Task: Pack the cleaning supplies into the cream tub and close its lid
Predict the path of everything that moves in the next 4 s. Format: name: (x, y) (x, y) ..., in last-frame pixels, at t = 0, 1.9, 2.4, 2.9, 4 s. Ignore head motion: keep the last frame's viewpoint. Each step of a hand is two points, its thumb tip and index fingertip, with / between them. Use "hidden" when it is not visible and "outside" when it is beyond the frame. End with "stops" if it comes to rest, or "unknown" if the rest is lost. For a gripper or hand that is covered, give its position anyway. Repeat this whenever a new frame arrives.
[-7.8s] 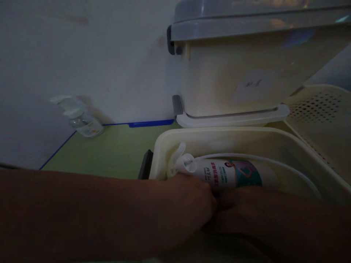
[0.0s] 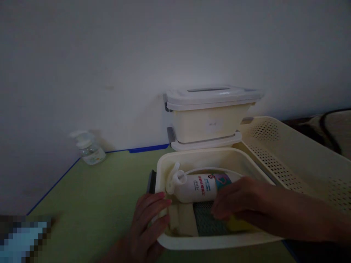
left hand: (159, 236)/(168, 223) (194, 215)/(189, 220) (192, 224)/(194, 219) (174, 214)/(177, 220) (62, 185)/(68, 181)
right hand: (228, 209)/(216, 225) (245, 199)/(243, 208) (250, 211)/(253, 221) unknown

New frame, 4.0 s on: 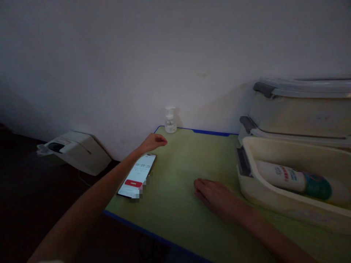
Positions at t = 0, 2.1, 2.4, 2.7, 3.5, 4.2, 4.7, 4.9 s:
clear pump soap bottle: (171, 123) hidden (190, 141) (196, 150) (198, 150) (199, 151) (202, 152) (204, 152)
right hand: (199, 190)/(200, 196) (192, 179)/(197, 184) (200, 168)/(199, 165) (200, 170)/(203, 151) (200, 172)/(207, 148) (208, 158)/(192, 156) (211, 158)/(199, 153) (213, 159)/(203, 152)

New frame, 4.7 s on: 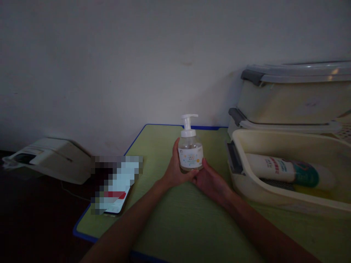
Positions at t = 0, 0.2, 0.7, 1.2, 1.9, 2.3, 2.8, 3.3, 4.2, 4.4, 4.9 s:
clear pump soap bottle: (190, 150) (191, 151) (189, 158) (188, 166) (333, 148) (340, 179) (310, 187) (308, 190) (305, 187) (303, 186) (302, 182)
left hand: (199, 170)/(179, 137) (200, 170)/(181, 137) (179, 151)/(182, 143) (165, 169)/(183, 146) (276, 137)/(246, 105) (280, 166)/(273, 137) (274, 174)/(273, 173) (273, 167)/(270, 167) (271, 166)/(260, 174) (274, 166)/(260, 174) (281, 172)/(260, 173)
right hand: (200, 156)/(188, 151) (202, 157)/(191, 150) (207, 156)/(192, 156) (192, 208)/(209, 156) outside outside/(339, 159) outside/(313, 171) outside/(310, 170) (343, 197)/(308, 169) (341, 197)/(307, 169) (350, 200)/(312, 169)

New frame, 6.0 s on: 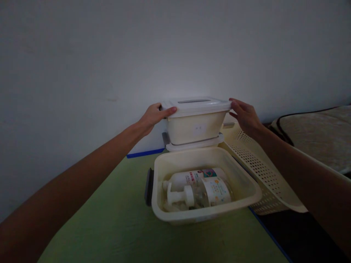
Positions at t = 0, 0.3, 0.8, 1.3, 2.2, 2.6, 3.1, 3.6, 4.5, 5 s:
white tub lid with grey handle: (195, 103) (196, 98) (206, 99) (210, 158) (199, 176) (200, 179) (200, 180) (197, 175) (197, 189) (198, 191)
left hand: (178, 108)/(171, 111) (178, 104)/(172, 101) (169, 130)/(157, 98) (164, 212)/(153, 152) (165, 217)/(153, 168) (164, 219)/(153, 168) (158, 195)/(164, 160) (190, 183)/(185, 157) (184, 192)/(181, 167) (162, 189)/(158, 160)
right hand: (230, 101)/(225, 102) (234, 99)/(231, 95) (272, 109)/(272, 92) (282, 177)/(282, 151) (252, 192)/(251, 174) (253, 196)/(252, 178) (256, 166)/(248, 157) (206, 164)/(204, 149) (207, 174)/(203, 157) (228, 170)/(224, 153)

